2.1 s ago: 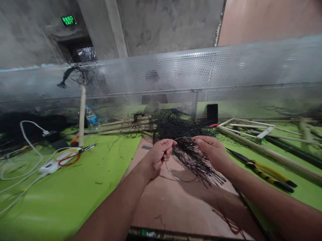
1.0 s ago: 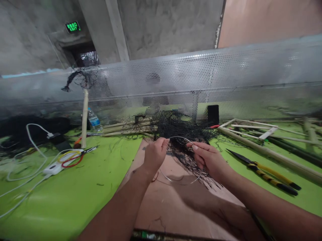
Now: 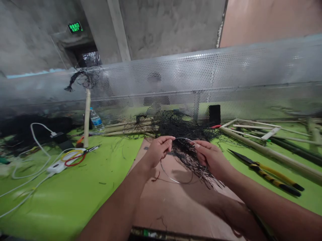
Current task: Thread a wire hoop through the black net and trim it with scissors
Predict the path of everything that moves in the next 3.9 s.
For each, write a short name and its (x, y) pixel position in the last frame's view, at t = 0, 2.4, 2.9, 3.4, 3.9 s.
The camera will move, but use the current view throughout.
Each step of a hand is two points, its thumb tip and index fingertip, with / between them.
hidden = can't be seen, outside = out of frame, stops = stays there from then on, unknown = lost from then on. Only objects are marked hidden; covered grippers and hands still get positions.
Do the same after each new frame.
silver wire hoop: (181, 161) (173, 140) (176, 140) (185, 167) (183, 166)
left hand: (171, 140)/(175, 139) (156, 135)/(156, 131) (157, 136)/(157, 133) (173, 143)/(176, 143) (172, 142)/(174, 145)

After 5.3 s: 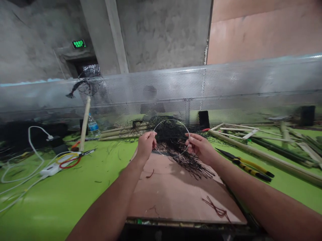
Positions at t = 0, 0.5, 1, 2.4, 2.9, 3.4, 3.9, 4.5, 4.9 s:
silver wire hoop: (171, 137) (171, 137) (171, 140) (170, 149) (172, 143) (173, 150) (173, 157) (177, 162) (177, 162)
left hand: (155, 133)/(158, 135) (155, 133)/(157, 134) (156, 133)/(158, 128) (161, 137)/(163, 134) (158, 134)/(161, 134) (161, 137)/(163, 141) (160, 135)/(162, 136) (173, 143)/(174, 145) (172, 143)/(174, 145)
right hand: (189, 140)/(186, 136) (184, 143)/(186, 146) (183, 150)/(185, 151) (183, 151)/(188, 156) (185, 144)/(187, 151) (186, 145)/(188, 147) (185, 146)/(182, 149) (183, 145)/(184, 150) (184, 145)/(181, 148)

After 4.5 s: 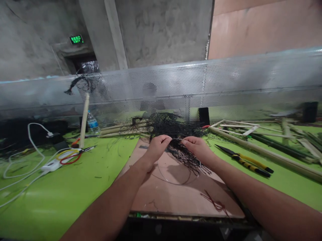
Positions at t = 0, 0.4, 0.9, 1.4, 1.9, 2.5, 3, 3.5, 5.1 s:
silver wire hoop: (176, 158) (176, 157) (173, 149) (174, 151) (175, 149) (176, 150) (174, 145) (176, 150) (178, 180)
left hand: (172, 139)/(173, 141) (171, 138)/(173, 141) (162, 132)/(164, 135) (164, 132)/(165, 140) (165, 131)/(166, 143) (166, 133)/(168, 142) (159, 129)/(163, 133) (166, 134)/(170, 133) unknown
right hand: (182, 141)/(183, 146) (183, 141)/(180, 144) (187, 137)/(184, 140) (186, 138)/(182, 140) (187, 136)/(183, 139) (185, 137)/(182, 140) (187, 135)/(183, 136) (185, 138)/(182, 138) (180, 152)/(181, 158)

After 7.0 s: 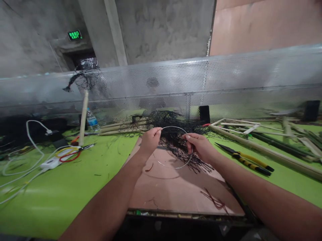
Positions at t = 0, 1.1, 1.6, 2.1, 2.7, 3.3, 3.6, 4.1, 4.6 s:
silver wire hoop: (173, 147) (177, 152) (177, 152) (174, 136) (174, 148) (169, 132) (168, 132) (175, 147) (175, 147)

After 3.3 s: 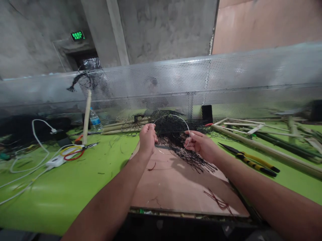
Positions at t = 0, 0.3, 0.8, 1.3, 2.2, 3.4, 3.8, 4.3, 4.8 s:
silver wire hoop: (172, 132) (171, 131) (178, 147) (178, 147) (175, 143) (174, 131) (177, 131) (183, 135) (184, 134)
left hand: (154, 125)/(155, 126) (153, 126)/(153, 128) (163, 128)/(166, 128) (165, 129)/(166, 131) (161, 126)/(162, 128) (157, 126)/(158, 127) (162, 128)/(164, 128) (163, 128)/(170, 133) (168, 133)/(171, 137)
right hand: (191, 134)/(186, 133) (189, 137)/(183, 136) (193, 132)/(189, 135) (190, 136)/(186, 135) (189, 137)/(185, 132) (192, 133)/(189, 135) (195, 130)/(192, 130) (200, 127)/(198, 128) (200, 128)/(199, 129)

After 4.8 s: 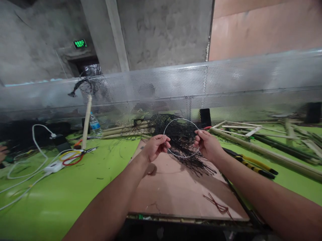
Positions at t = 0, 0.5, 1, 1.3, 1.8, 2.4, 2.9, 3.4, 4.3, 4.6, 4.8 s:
silver wire hoop: (182, 138) (184, 135) (182, 133) (180, 133) (182, 132) (169, 138) (175, 139) (177, 137) (182, 134) (177, 135) (184, 131)
left hand: (167, 137)/(170, 141) (170, 141)/(172, 142) (166, 135)/(168, 138) (164, 134)/(166, 137) (167, 136)/(169, 138) (168, 136)/(171, 138) (181, 144)/(184, 146) (183, 144)/(182, 150) (181, 142)/(181, 149) stops
right hand: (198, 131)/(197, 132) (200, 130)/(200, 132) (197, 132)/(195, 130) (195, 133)/(192, 130) (196, 132)/(194, 130) (195, 134)/(195, 130) (180, 151)/(181, 158) (181, 149)/(183, 158) (181, 149)/(184, 157) (180, 151)/(183, 159) (181, 150)/(184, 157)

